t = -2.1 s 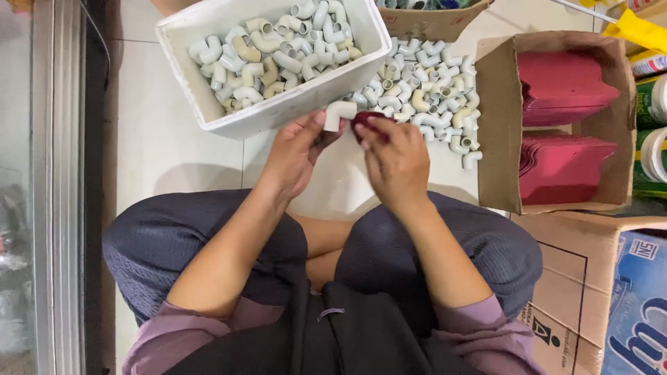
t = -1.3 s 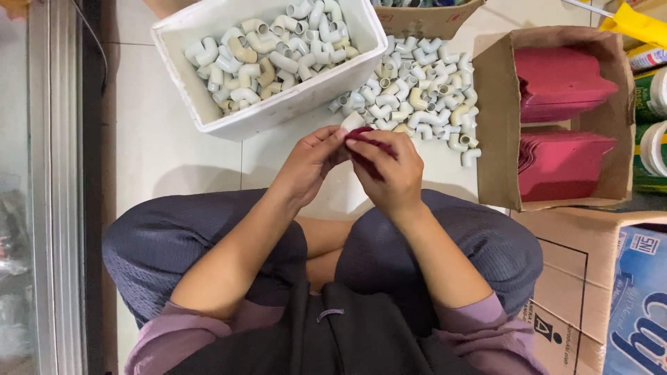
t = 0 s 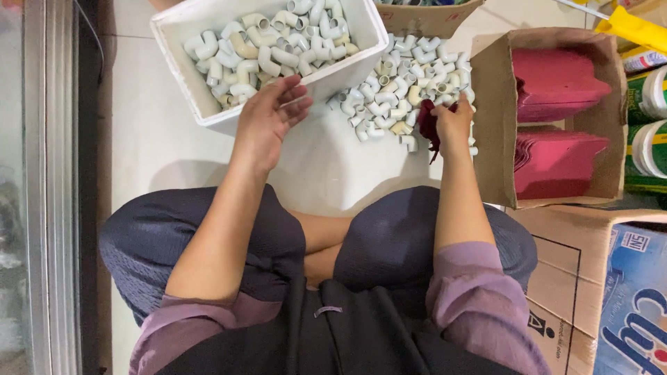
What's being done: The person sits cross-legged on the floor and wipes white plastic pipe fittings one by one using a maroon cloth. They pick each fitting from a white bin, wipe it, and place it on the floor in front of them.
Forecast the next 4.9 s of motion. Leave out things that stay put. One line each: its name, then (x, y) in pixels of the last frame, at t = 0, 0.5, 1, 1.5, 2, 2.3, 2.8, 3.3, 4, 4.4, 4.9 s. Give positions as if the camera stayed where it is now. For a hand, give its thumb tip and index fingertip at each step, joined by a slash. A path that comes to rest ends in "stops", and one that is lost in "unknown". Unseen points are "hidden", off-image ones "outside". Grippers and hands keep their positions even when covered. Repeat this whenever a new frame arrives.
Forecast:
maroon cloth: (427, 125) (375, 143) (398, 158) (381, 128) (384, 153) (374, 131) (388, 149) (376, 134) (395, 136) (378, 129) (397, 124)
white elbow pipe fitting: hidden hidden (362, 144) (361, 138) (362, 129) (351, 136) (368, 126) (347, 127) (263, 66) hidden hidden
left hand: (277, 82)/(295, 81) (316, 109)/(324, 108) (364, 139)/(366, 129) (360, 139)/(366, 133) (358, 138)/(355, 133) (356, 141)/(355, 134) (359, 138)/(362, 117) (348, 132)/(347, 110) (266, 80)/(290, 79) (374, 155)/(364, 145) (354, 141)/(350, 148)
right hand: (435, 115)/(461, 96) (370, 140)/(368, 126) (398, 133)/(383, 123) (374, 129)/(370, 112) (360, 143)/(369, 141) (367, 138)/(363, 120) (366, 145)/(373, 135) (366, 140)/(360, 138) (383, 124)/(391, 110) (384, 120)/(384, 114) (397, 111)/(399, 110)

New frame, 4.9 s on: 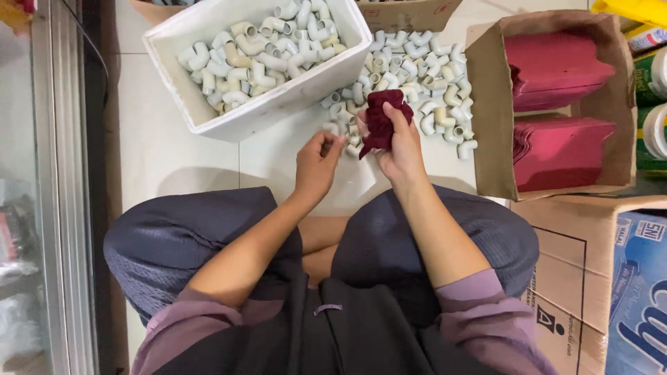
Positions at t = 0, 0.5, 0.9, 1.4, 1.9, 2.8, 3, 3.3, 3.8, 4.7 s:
maroon cloth: (384, 119) (377, 119) (386, 104) (376, 116) (337, 136) (349, 148) (348, 145) (358, 142) (361, 142) (414, 119)
cream elbow pipe fitting: hidden hidden hidden (323, 141) (324, 141) (340, 125) (337, 121) (339, 128) (339, 133) (209, 49)
left hand: (341, 139)/(339, 146) (354, 136)/(348, 127) (337, 159)/(332, 135) (329, 154)/(324, 152) (330, 140)/(320, 136) (342, 146)/(332, 128) (331, 134)/(330, 125) (330, 138)/(327, 125) (331, 138)/(334, 121) (227, 72)/(243, 75)
right hand: (382, 106)/(385, 105) (375, 100)/(371, 103) (374, 109)/(392, 76) (368, 111)/(369, 106) (329, 139)/(322, 121) (334, 136)/(340, 132) (330, 139)/(342, 134) (334, 140)/(341, 131) (334, 142)/(338, 135) (392, 115)/(399, 116)

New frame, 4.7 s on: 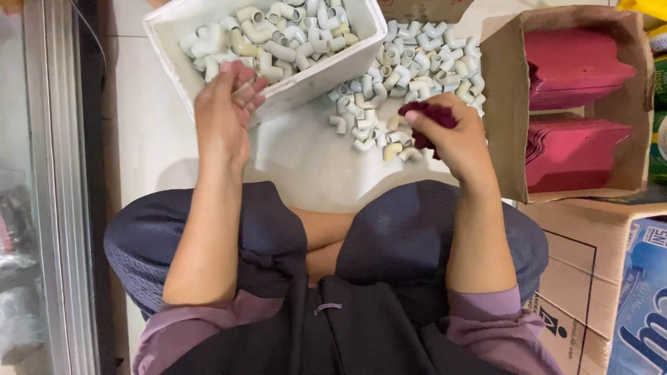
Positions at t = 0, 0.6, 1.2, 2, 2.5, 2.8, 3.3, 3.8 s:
maroon cloth: (428, 122) (440, 117) (360, 128) (382, 134) (384, 139) (372, 137) (369, 129) (477, 110)
cream elbow pipe fitting: (213, 40) (207, 79) stops
white elbow pipe fitting: (338, 123) (341, 130) (343, 133) (353, 123) (345, 124) (348, 133) (347, 142) hidden
left hand: (234, 67)/(250, 69) (334, 134)/(331, 127) (351, 140)/(343, 126) (342, 131)/(349, 123) (351, 133)/(342, 108) (346, 137)/(344, 117) (352, 146)/(350, 124) (357, 109)/(347, 89)
right hand: (406, 117)/(413, 117) (427, 96)/(431, 101) (360, 124)/(354, 116) (354, 140)/(374, 125) (355, 148)/(373, 134) (360, 136)/(357, 115) (352, 135)/(355, 128) (492, 87)/(480, 94)

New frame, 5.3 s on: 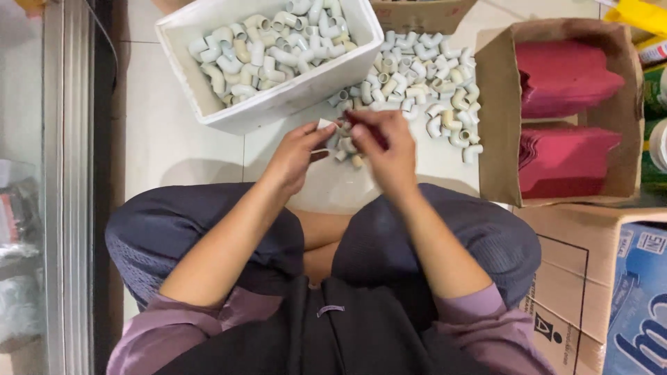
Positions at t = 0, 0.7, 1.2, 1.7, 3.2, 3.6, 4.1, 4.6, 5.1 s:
maroon cloth: (367, 129) (357, 167) (362, 149) (366, 135) (406, 113) (368, 115) (361, 152) (368, 125) (364, 134)
white elbow pipe fitting: (326, 126) (338, 133) (343, 129) (347, 126) hidden hidden hidden hidden hidden
cream elbow pipe fitting: hidden hidden hidden hidden (359, 128) (336, 126) (343, 120) (345, 137) (342, 130)
left hand: (334, 124)/(336, 126) (347, 137)/(340, 118) (350, 142)/(343, 125) (341, 135)/(340, 107) (366, 137)/(358, 133) (328, 122)/(343, 123) (346, 133)/(339, 118) (349, 145)/(331, 113) (333, 126)/(342, 112)
right hand: (354, 126)/(356, 109) (351, 140)/(343, 139) (338, 141)/(354, 137) (362, 128)/(357, 120) (409, 99)/(408, 95) (366, 120)/(358, 112) (349, 131)/(348, 129) (362, 122)/(358, 115) (346, 133)/(352, 117)

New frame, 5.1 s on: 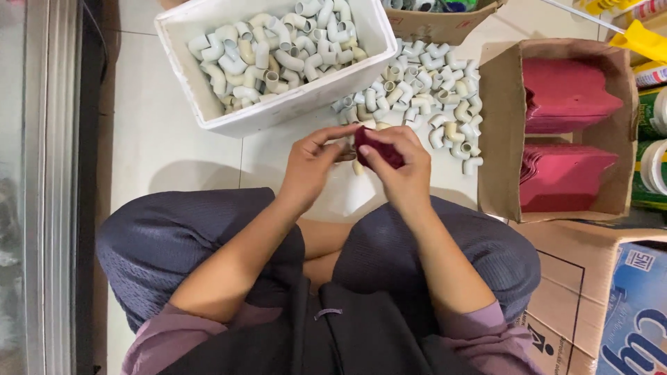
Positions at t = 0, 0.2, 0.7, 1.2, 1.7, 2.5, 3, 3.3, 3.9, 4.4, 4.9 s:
maroon cloth: (378, 150) (366, 151) (381, 155) (387, 138) (408, 130) (396, 133) (378, 133) (390, 157) (400, 147) (386, 150) (421, 127)
cream elbow pipe fitting: (355, 144) (358, 123) (363, 143) (352, 126) hidden hidden hidden hidden hidden hidden hidden
white elbow pipe fitting: hidden hidden hidden (339, 154) (339, 158) (340, 163) (357, 140) (364, 135) (364, 132) (365, 127) (340, 38)
left hand: (345, 140)/(355, 125) (344, 136)/(349, 124) (357, 148)/(353, 121) (347, 133)/(340, 113) (346, 152)/(350, 139) (331, 165)/(332, 162) (362, 145)/(356, 131) (359, 137)/(364, 121) (361, 138)/(364, 114) (365, 139)/(359, 122) (343, 52)/(320, 32)
right hand: (359, 148)/(367, 131) (357, 147)/(356, 135) (379, 140)/(368, 139) (382, 132)/(384, 126) (407, 121)/(406, 115) (394, 122)/(395, 117) (376, 125)/(372, 118) (374, 136)/(374, 133) (378, 139)/(386, 135) (375, 147)/(375, 136) (423, 114)/(418, 109)

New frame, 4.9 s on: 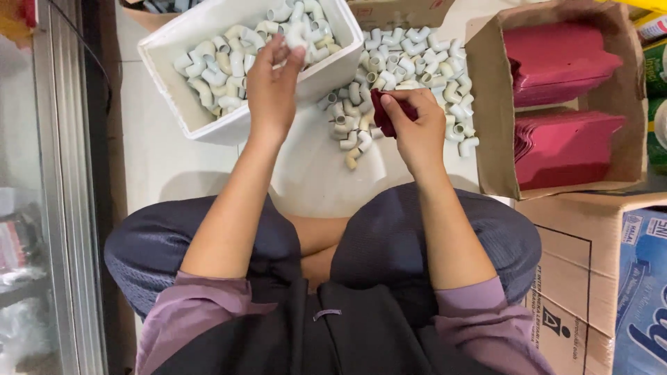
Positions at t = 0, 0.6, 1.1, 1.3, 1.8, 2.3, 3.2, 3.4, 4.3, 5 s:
maroon cloth: (389, 112) (397, 107) (345, 129) (360, 152) (344, 147) (349, 143) (336, 140) (384, 109) (380, 111) (357, 149)
cream elbow pipe fitting: hidden (346, 129) (331, 141) (339, 150) (319, 133) (324, 125) (323, 127) (300, 79) hidden hidden
cream elbow pipe fitting: hidden hidden hidden hidden hidden hidden hidden (338, 123) (346, 130) (336, 143)
left hand: (298, 50)/(280, 35) (341, 144)/(338, 135) (335, 148)/(333, 142) (337, 162)/(340, 150) (331, 147)/(323, 128) (322, 134)/(332, 133) (321, 139)/(315, 130) (300, 89)/(284, 77) (344, 142)/(340, 135) (334, 154)/(336, 141)
right hand: (387, 99)/(384, 95) (399, 93)/(399, 89) (340, 119)/(334, 114) (349, 124)/(342, 127) (332, 136)/(338, 131) (324, 142)/(337, 129) (329, 136)/(325, 131) (379, 101)/(382, 98) (376, 100)/(381, 93) (340, 138)/(341, 131)

